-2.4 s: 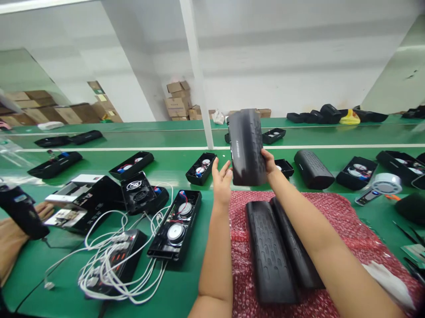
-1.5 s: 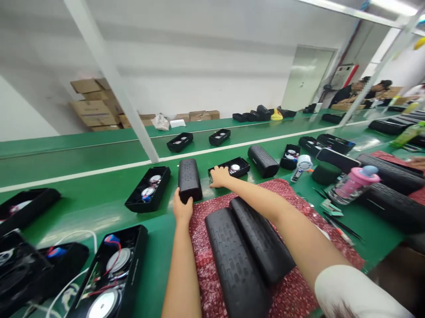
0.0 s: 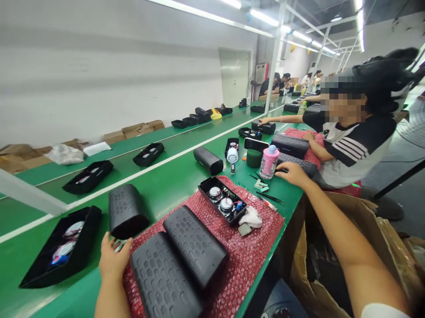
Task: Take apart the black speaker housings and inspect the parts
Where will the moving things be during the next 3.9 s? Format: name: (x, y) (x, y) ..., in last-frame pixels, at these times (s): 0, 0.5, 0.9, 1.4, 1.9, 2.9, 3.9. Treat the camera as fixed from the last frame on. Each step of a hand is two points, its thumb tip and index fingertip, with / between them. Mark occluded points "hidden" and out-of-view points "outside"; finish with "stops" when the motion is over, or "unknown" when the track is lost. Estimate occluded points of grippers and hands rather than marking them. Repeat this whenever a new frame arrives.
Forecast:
black textured speaker cover: (296, 165) (293, 165) (264, 177) (216, 196) (218, 197) (246, 175) (223, 194)
left hand: (132, 236)/(106, 234) (127, 240)/(108, 235) (127, 239)/(108, 237) (127, 240)/(110, 236) (129, 239)/(113, 236) (114, 235)/(109, 229) (80, 250)/(82, 239)
right hand: (273, 175)/(272, 170) (288, 169)/(295, 158) unknown

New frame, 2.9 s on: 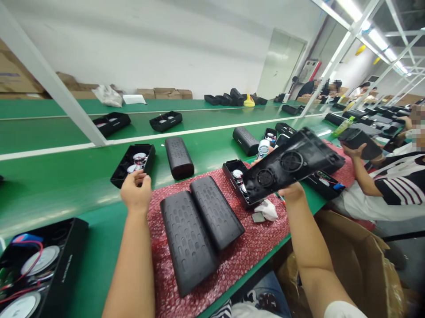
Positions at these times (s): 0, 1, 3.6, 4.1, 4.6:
black textured speaker cover: (292, 165) (245, 178) (240, 177) stops
open speaker base with blue battery: (323, 184) (323, 184) (321, 176) (335, 180) (329, 126)
left hand: (149, 177)/(145, 170) (139, 175)/(139, 167) unknown
right hand: (279, 188)/(265, 150) (238, 180)/(248, 164) (320, 183)/(327, 180) (337, 188)/(342, 191) (344, 184)/(350, 188)

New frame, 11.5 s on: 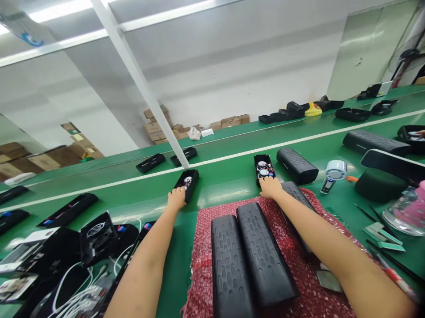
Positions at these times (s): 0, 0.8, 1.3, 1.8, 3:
open speaker base with drivers: (186, 185) (193, 227) (190, 239) stops
black textured speaker housing: (230, 267) (230, 267) (230, 267) (229, 266) (246, 212)
left hand: (187, 199)/(185, 191) (197, 264)/(199, 250) (226, 277)/(210, 255) (232, 291)/(216, 259) (226, 233)/(233, 199)
right hand: (260, 190)/(261, 182) (261, 190)/(264, 181) (252, 221)/(247, 210) (262, 236)/(254, 224) (261, 224)/(261, 174)

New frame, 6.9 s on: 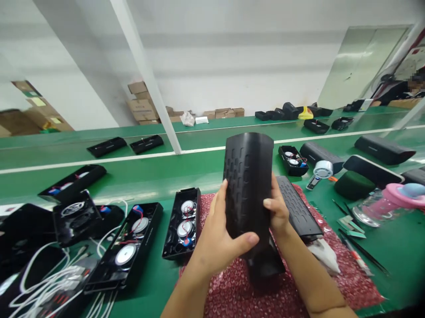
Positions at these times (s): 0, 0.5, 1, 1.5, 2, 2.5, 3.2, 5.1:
black textured speaker housing: (248, 194) (248, 188) (248, 189) (248, 188) (251, 187) (249, 185) (241, 184) hidden
left hand: (250, 228)/(224, 181) (252, 220)/(222, 173) (252, 224)/(223, 175) (252, 226)/(223, 174) (253, 226)/(225, 175) (254, 221)/(223, 174) (253, 216)/(221, 173) unknown
right hand: (262, 196)/(261, 169) (256, 204)/(271, 168) (257, 205)/(272, 166) (255, 204)/(272, 166) (258, 205)/(277, 165) (255, 202)/(270, 163) (252, 207)/(244, 177) unknown

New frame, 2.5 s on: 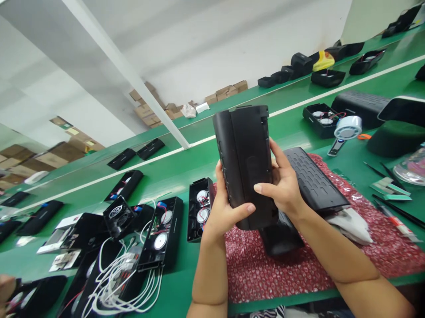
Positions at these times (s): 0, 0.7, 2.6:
right hand: (252, 185)/(266, 138) (250, 191)/(242, 159) unknown

